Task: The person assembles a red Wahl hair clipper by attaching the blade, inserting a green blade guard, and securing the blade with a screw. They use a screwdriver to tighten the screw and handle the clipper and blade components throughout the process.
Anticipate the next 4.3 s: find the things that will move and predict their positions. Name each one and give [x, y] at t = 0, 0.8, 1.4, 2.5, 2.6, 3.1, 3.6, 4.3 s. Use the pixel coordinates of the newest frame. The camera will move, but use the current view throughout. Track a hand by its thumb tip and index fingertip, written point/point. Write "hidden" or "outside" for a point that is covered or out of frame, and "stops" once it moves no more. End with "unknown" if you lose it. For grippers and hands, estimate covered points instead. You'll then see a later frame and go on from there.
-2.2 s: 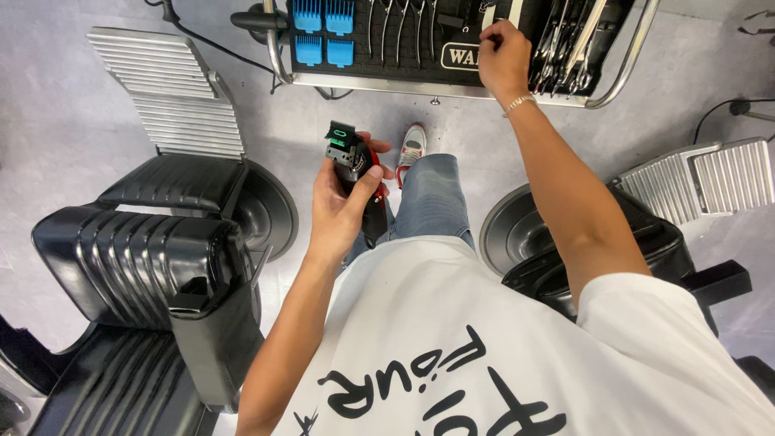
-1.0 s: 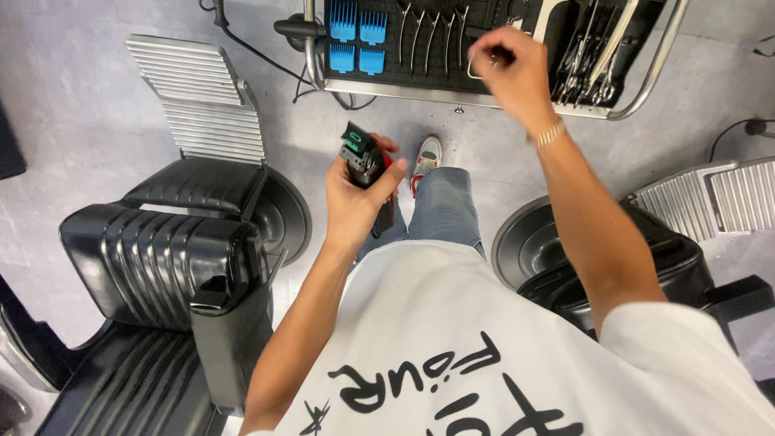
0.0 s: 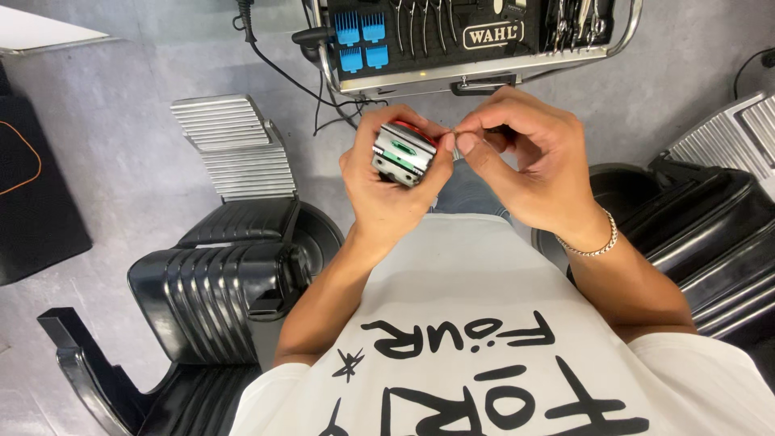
red and black hair clipper: [406, 153] [397, 177] [427, 195] [417, 210] [416, 213] [425, 241] [431, 225] [418, 201]
small black clipper lever: hidden [517, 177] [529, 213] [514, 197] [517, 196] [506, 210] [533, 236] [508, 218]
small metal ring: [451, 131] [458, 168] [505, 209] [498, 197] hidden hidden hidden [493, 218]
left hand: [451, 142]/[419, 126] [451, 174]/[423, 143] [492, 211]/[466, 181] [487, 206]/[448, 184] [486, 208]/[447, 186] [495, 234]/[457, 205] [497, 257]/[468, 226] [484, 225]/[456, 198]
right hand: [465, 141]/[460, 132] [517, 192]/[525, 152] [514, 220]/[539, 193] [504, 201]/[526, 178] [508, 204]/[531, 175] [498, 226]/[513, 213] [498, 236]/[515, 244] [501, 217]/[524, 204]

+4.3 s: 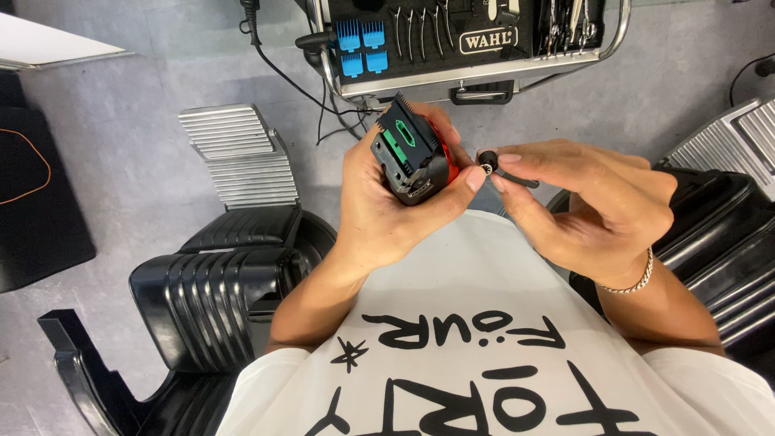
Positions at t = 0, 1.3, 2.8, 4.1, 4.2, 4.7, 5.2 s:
red and black hair clipper: [415, 155] [421, 149] [442, 139] [432, 67] [432, 66] [422, 71] [385, 87]
small black clipper lever: [501, 168] [500, 159] [565, 57] [480, 59] [480, 58] [465, 70] [417, 87]
small metal ring: [487, 170] [487, 154] hidden hidden hidden hidden hidden
left hand: [478, 179]/[451, 151] [461, 168]/[448, 125] [438, 139]/[444, 83] [467, 65]/[454, 44] [467, 65]/[453, 44] [458, 69]/[442, 48] [411, 77]/[396, 68]
right hand: [495, 170]/[516, 150] [495, 164]/[511, 141] [560, 69]/[572, 60] [488, 65]/[485, 57] [490, 64]/[487, 58] [493, 67]/[489, 63] [487, 23]/[485, 16]

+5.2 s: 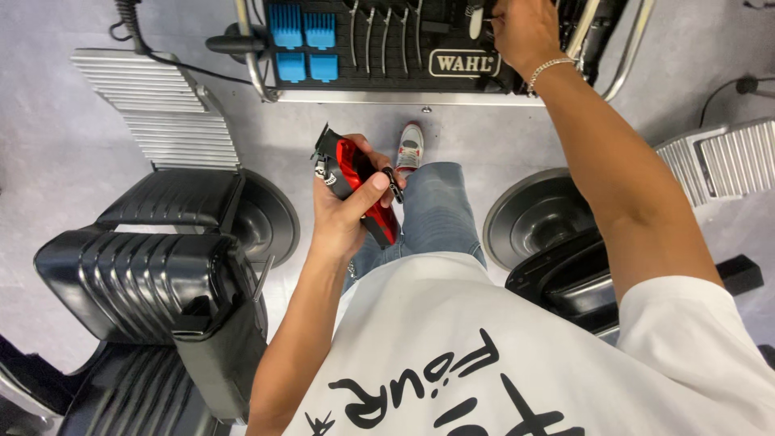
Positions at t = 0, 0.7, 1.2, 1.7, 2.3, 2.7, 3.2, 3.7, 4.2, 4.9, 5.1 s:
red and black hair clipper: [352, 179] [351, 193] [356, 283] [356, 355] [365, 365] [365, 367] [372, 349] [385, 318] [401, 280] [369, 189] [372, 176]
small black clipper lever: [392, 184] [409, 198] [426, 299] [438, 378] outside [443, 429] [444, 393] [462, 339] [471, 293] [419, 179] [421, 165]
small silver screw: hidden hidden [454, 308] outside outside hidden hidden hidden hidden hidden hidden
left hand: [386, 177]/[369, 147] [399, 199]/[376, 162] [415, 306]/[385, 256] [417, 377]/[382, 333] [431, 386]/[396, 358] [433, 394]/[397, 360] [441, 372]/[409, 340] [445, 342]/[425, 304] [456, 299]/[438, 264] [407, 181]/[388, 156] [409, 167]/[390, 144]
right hand: [499, 23]/[499, 12] [474, 159]/[478, 143] [455, 316]/[467, 313] [432, 426]/outside outside outside [451, 415]/[464, 434] [486, 352]/[479, 331] [488, 299]/[486, 283] [508, 96]/[510, 93] [495, 85]/[499, 80]

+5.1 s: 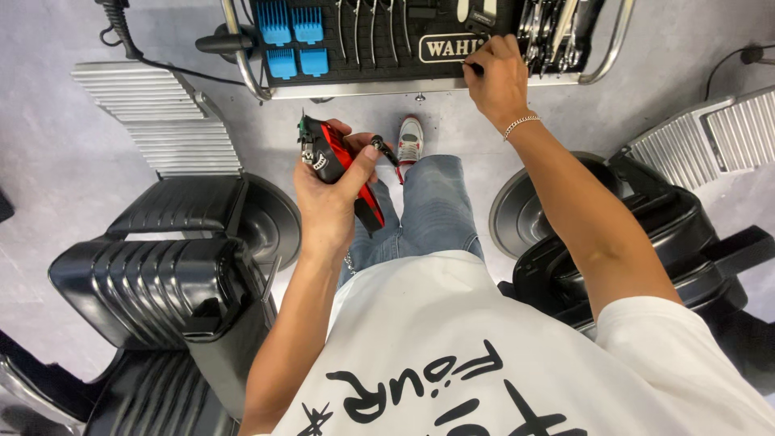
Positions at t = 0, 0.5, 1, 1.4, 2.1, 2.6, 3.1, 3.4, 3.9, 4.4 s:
red and black hair clipper: [335, 162] [334, 147] [327, 149] [322, 153] [327, 159] [338, 158] [338, 163] [341, 182] [353, 226] [354, 244]
small black clipper lever: [384, 149] [388, 132] [381, 128] [375, 135] [381, 141] [390, 143] [390, 145] [404, 170] [425, 216] [425, 236]
small silver screw: hidden hidden hidden hidden hidden hidden hidden hidden [430, 213] [428, 239]
left hand: [371, 152]/[352, 130] [375, 134]/[353, 109] [363, 131]/[343, 105] [358, 138]/[339, 112] [365, 143]/[348, 122] [375, 144]/[356, 120] [376, 148]/[356, 122] [388, 171]/[366, 141] [416, 223]/[381, 190] [416, 243]/[379, 213]
right hand: [467, 70]/[470, 65] [462, 65]/[468, 65] [466, 62]/[468, 60] [473, 61]/[472, 57] [466, 65]/[470, 64] [459, 65]/[463, 68] [442, 82]/[445, 82] [433, 172]/[452, 166] [437, 222]/[450, 220] [429, 243]/[443, 244]

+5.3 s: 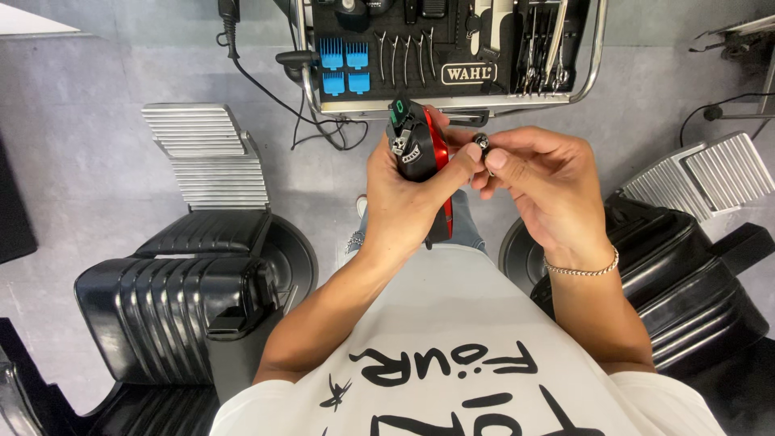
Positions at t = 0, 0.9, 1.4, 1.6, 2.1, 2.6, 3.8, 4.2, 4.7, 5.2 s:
red and black hair clipper: [420, 155] [427, 171] [422, 173] [424, 173] [447, 178] [464, 191] [472, 202] [471, 207] stops
small black clipper lever: [483, 149] [494, 180] [489, 179] [491, 180] [515, 159] [517, 176] [517, 183] [515, 187] stops
small silver screw: hidden hidden hidden hidden hidden [501, 174] hidden hidden hidden [520, 190]
left hand: [471, 151]/[451, 125] [483, 181]/[461, 147] [477, 179]/[460, 148] [479, 182]/[460, 148] [446, 185]/[457, 137] [465, 195]/[465, 136] [478, 207]/[465, 136] [477, 209]/[466, 145] [475, 212]/[466, 148] [475, 215]/[462, 151]
right hand: [496, 156]/[485, 143] [506, 181]/[497, 168] [502, 182]/[495, 163] [501, 184]/[493, 167] [515, 171]/[521, 158] [503, 184]/[536, 165] [505, 187]/[539, 178] [506, 191]/[539, 184] [504, 199]/[528, 186] [507, 198]/[530, 188]

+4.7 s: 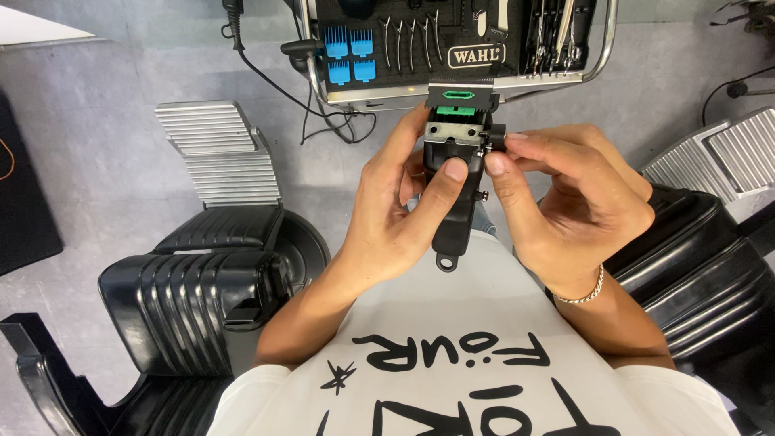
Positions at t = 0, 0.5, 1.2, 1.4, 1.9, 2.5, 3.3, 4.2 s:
red and black hair clipper: [455, 163] [456, 165] [457, 167] [458, 169] [458, 170] [451, 171] [452, 141] [456, 143]
small black clipper lever: [496, 138] [495, 141] [498, 149] [499, 154] [498, 156] [488, 156] [475, 162] [478, 155]
small silver screw: hidden [506, 141] [508, 149] [510, 150] hidden hidden [480, 153] hidden
left hand: [460, 166]/[449, 103] [460, 170]/[447, 108] [461, 174]/[454, 101] [466, 177]/[456, 104] [466, 176]/[452, 104] [461, 173]/[447, 98] [460, 165]/[446, 102] [489, 175]/[457, 108]
right hand: [490, 152]/[513, 135] [494, 152]/[515, 138] [494, 157]/[515, 127] [502, 153]/[520, 132] [500, 157]/[523, 140] [490, 153]/[510, 138] [481, 156]/[484, 136] [499, 161]/[488, 147]

